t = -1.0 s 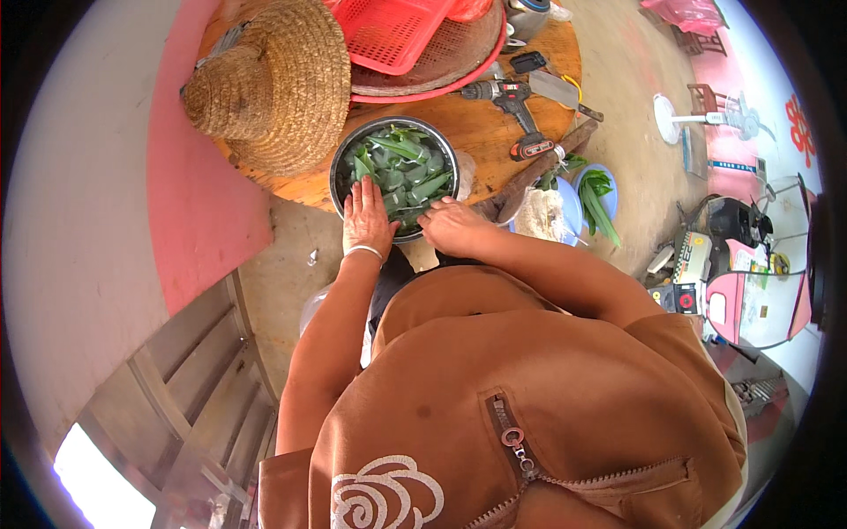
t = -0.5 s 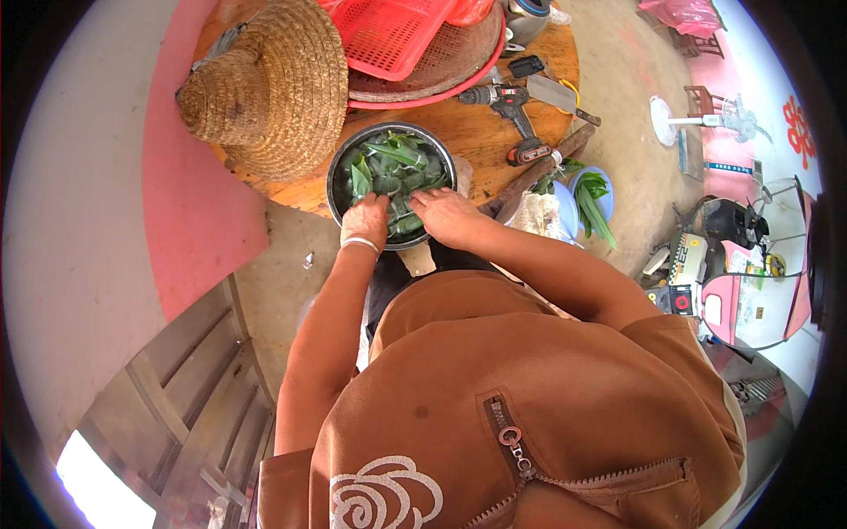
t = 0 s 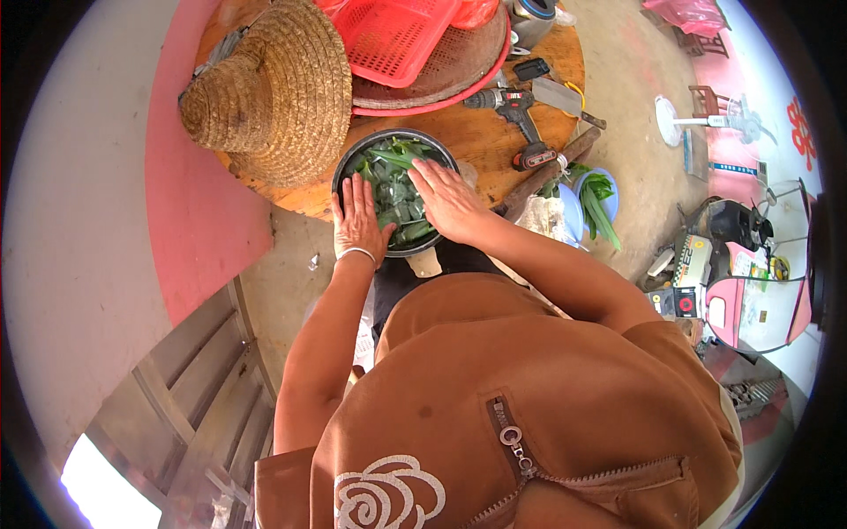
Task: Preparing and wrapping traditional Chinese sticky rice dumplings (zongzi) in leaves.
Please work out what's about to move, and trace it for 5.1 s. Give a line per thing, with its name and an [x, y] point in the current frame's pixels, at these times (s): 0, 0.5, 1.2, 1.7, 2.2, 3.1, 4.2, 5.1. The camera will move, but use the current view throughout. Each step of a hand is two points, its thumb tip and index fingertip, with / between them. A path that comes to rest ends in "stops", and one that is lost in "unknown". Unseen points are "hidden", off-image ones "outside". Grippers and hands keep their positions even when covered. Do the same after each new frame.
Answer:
left hand: [392, 222]/[364, 180] [394, 214]/[372, 177] [386, 195]/[387, 160] [389, 197]/[388, 154] [385, 199]/[402, 172] [392, 179]/[393, 166] [408, 194]/[397, 154] [378, 232]/[386, 214]
right hand: [430, 201]/[416, 175] [416, 184]/[404, 161] [413, 184]/[397, 164] [421, 186]/[407, 161] [453, 192]/[436, 176] [456, 202]/[444, 190] [421, 190]/[411, 167] [428, 202]/[429, 197]

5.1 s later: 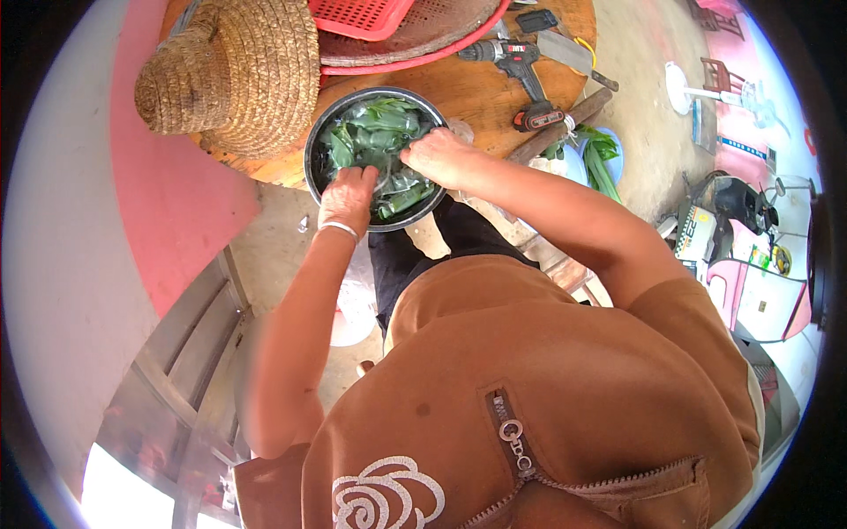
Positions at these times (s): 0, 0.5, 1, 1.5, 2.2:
bunch of green leaf-wrapped zongzi: [377, 155] [378, 147] [372, 154] [381, 139] [401, 147]
left hand: [362, 200]/[371, 180] [383, 211]/[366, 197] [379, 220]/[359, 200] [373, 198]/[358, 166] [328, 234]/[319, 216]
right hand: [418, 166]/[419, 160] [416, 177]/[413, 168] [409, 179]/[396, 168] [400, 181]/[386, 160] [343, 209]/[350, 209]

